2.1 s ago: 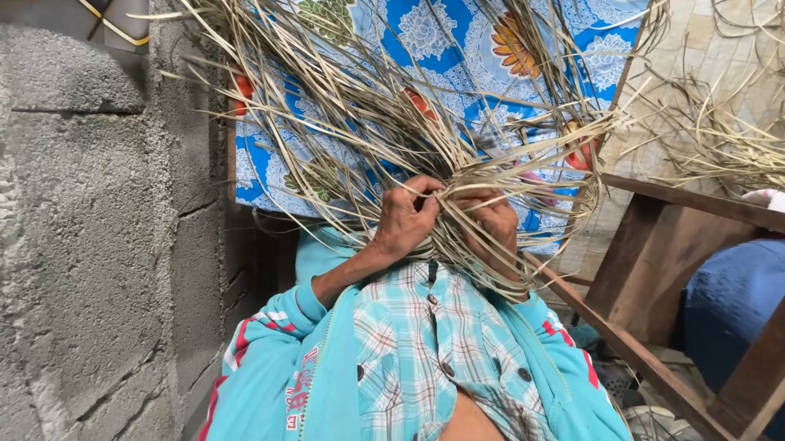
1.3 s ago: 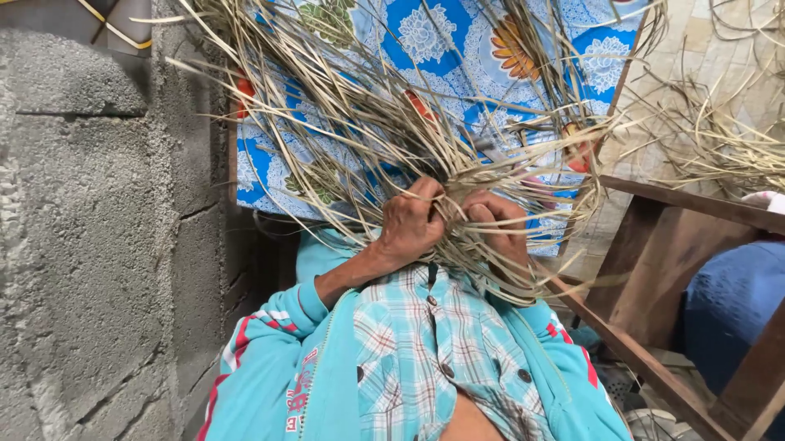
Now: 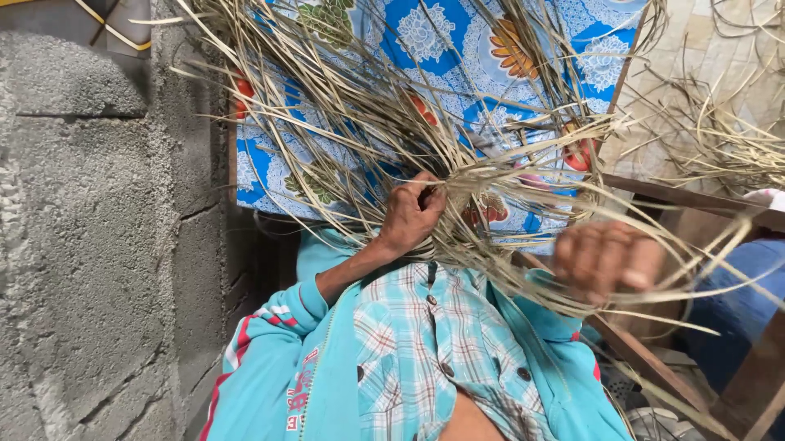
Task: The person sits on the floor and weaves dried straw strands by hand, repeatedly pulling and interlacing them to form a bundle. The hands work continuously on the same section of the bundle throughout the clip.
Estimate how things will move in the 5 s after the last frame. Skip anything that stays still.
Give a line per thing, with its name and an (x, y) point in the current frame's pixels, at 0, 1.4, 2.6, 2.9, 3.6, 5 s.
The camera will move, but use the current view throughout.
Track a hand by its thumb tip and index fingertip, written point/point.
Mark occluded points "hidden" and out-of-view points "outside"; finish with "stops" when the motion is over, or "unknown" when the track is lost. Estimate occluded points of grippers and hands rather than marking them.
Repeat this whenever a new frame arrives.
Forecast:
partly woven dried straw bundle: (454, 191) (448, 196) (437, 194) (438, 194) (446, 195) (446, 195)
left hand: (444, 191)/(442, 199) (297, 37)/(249, 7) (423, 198)/(428, 199) (426, 202)/(432, 199) (436, 203)/(437, 205) (442, 201)/(444, 200)
right hand: (638, 287)/(633, 290) (443, 213)/(459, 228) (437, 201)/(430, 184) (430, 215)/(430, 205) (444, 218)/(447, 216) (444, 215)/(446, 210)

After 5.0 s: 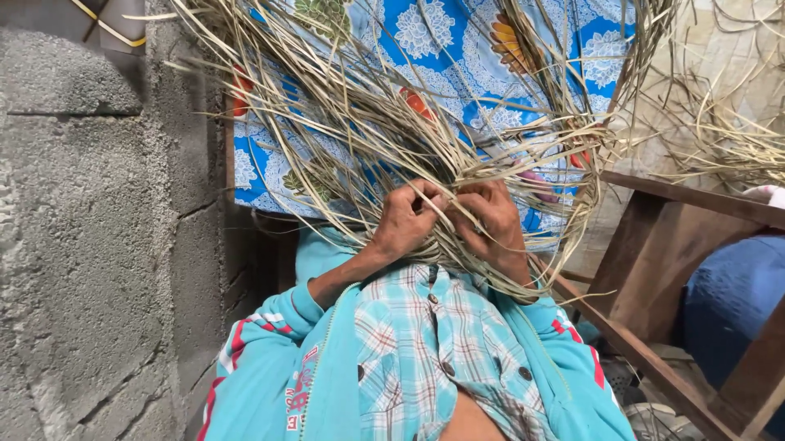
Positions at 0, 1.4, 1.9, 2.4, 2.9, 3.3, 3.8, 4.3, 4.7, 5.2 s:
left hand: (444, 198)/(446, 196) (436, 188)/(445, 186) (445, 192)/(443, 195) (446, 188)/(444, 193) (436, 201)/(448, 184) (447, 189)/(448, 197) (452, 193)/(448, 194) (448, 190)/(442, 189) (448, 191)/(451, 184) (442, 184)/(442, 179)
right hand: (447, 212)/(449, 207) (449, 204)/(452, 201) (474, 203)/(467, 206) (459, 211)/(460, 210) (480, 208)/(474, 213) (461, 197)/(463, 195) (530, 212)/(511, 201) (519, 195)/(478, 202) (450, 197)/(447, 175) (448, 202)/(452, 197)

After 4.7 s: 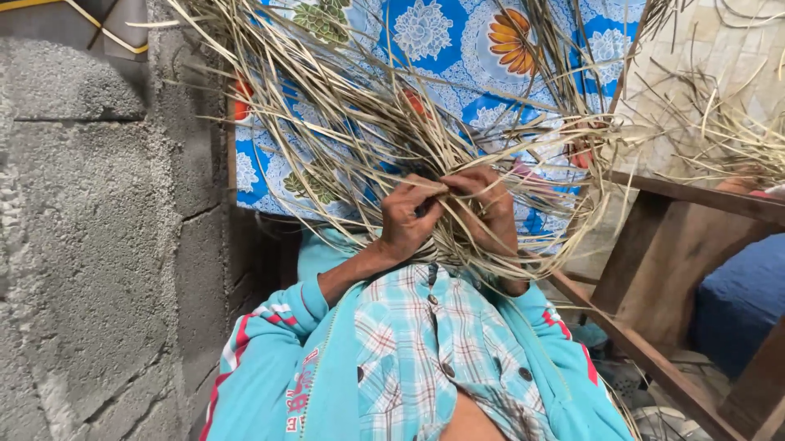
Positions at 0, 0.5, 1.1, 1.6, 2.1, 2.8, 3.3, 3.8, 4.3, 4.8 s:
left hand: (445, 193)/(448, 187) (441, 187)/(440, 181) (453, 180)/(442, 197) (443, 212)/(426, 217) (421, 229)/(432, 231) (400, 171)/(372, 146) (433, 198)/(437, 201) (434, 195)/(440, 196) (442, 195)/(443, 200) (445, 199)/(443, 198)
right hand: (448, 199)/(444, 178) (445, 204)/(449, 199) (455, 243)/(461, 240) (569, 234)/(568, 232) (551, 218)/(542, 205) (474, 204)/(470, 185) (446, 210)/(447, 192) (445, 205)/(443, 200) (450, 207)/(447, 201) (452, 189)/(454, 177)

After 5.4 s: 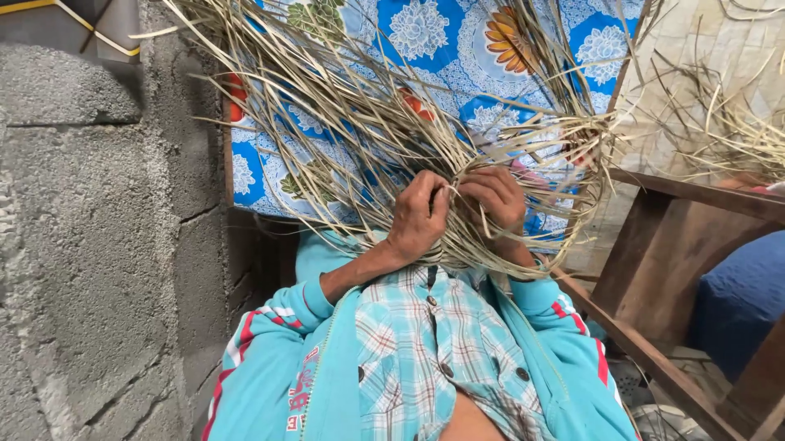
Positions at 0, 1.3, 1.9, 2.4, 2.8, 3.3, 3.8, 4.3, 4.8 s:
left hand: (442, 189)/(447, 191) (444, 184)/(450, 187) (448, 187)/(450, 190) (446, 189)/(447, 193) (445, 189)/(445, 190) (381, 127)/(383, 127) (429, 87)/(421, 60) (441, 130)/(433, 110) (449, 157)/(441, 144)
right hand: (455, 199)/(455, 189) (455, 200)/(464, 183) (564, 238)/(499, 246) (487, 230)/(456, 229) (542, 283)/(530, 262) (452, 224)/(441, 197) (468, 189)/(474, 170) (507, 113)/(506, 106) (477, 149)/(475, 152)

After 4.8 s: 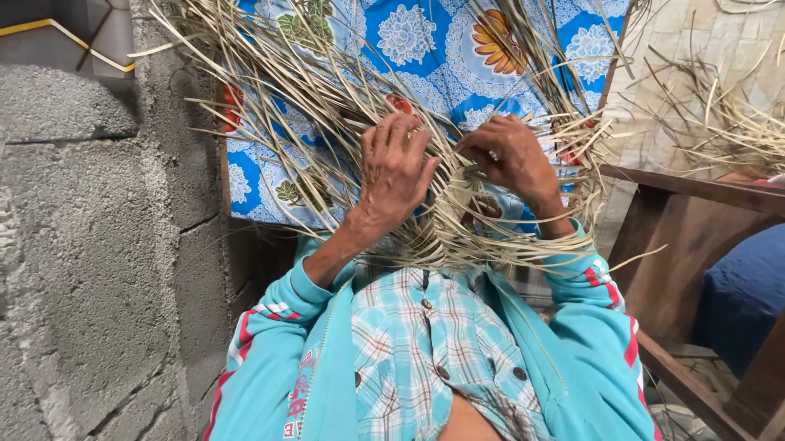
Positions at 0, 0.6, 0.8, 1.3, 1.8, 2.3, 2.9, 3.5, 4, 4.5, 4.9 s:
left hand: (436, 157)/(427, 144) (446, 181)/(439, 182) (443, 182)/(440, 181) (448, 184)/(441, 184) (447, 183)/(444, 181) (443, 181)/(447, 181) (456, 188)/(451, 187) (459, 183)/(455, 185) (457, 180)/(453, 189) (449, 175)/(446, 179) (455, 211)/(436, 206)
right hand: (464, 148)/(463, 151) (463, 172)/(462, 170) (460, 177)/(463, 177) (467, 180)/(466, 180) (454, 177)/(454, 172) (453, 194)/(454, 191) (465, 172)/(466, 164) (466, 171)/(469, 169) (446, 218)/(455, 205) (629, 170)/(673, 171) (492, 188)/(507, 138)

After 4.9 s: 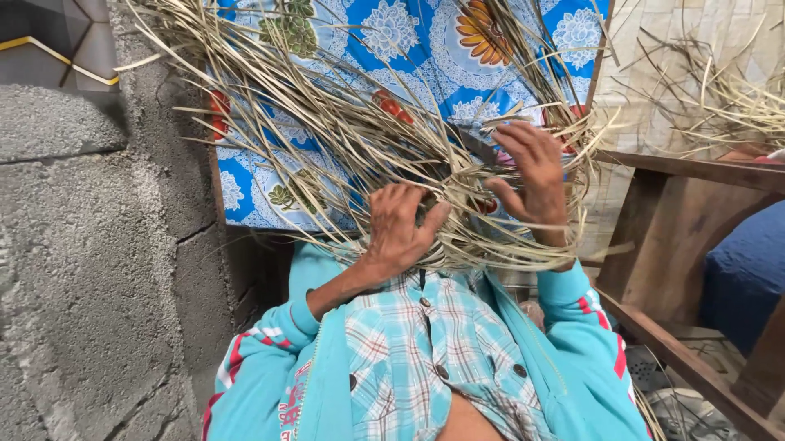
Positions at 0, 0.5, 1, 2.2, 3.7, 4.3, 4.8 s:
partly woven dried straw bundle: (450, 192) (432, 193) (388, 197) (388, 196) (384, 207) (390, 207) (393, 209)
left hand: (448, 210)/(430, 205) (422, 191)/(413, 202) (378, 185)/(370, 198) (384, 196)/(383, 193) (402, 233)/(399, 233) (371, 189)/(368, 181) (380, 201)/(379, 207)
right hand: (484, 185)/(497, 133) (448, 179)/(450, 154) (406, 190)/(409, 167) (386, 180)/(396, 176) (456, 189)/(451, 193) (435, 178)/(441, 146) (404, 207)/(403, 183)

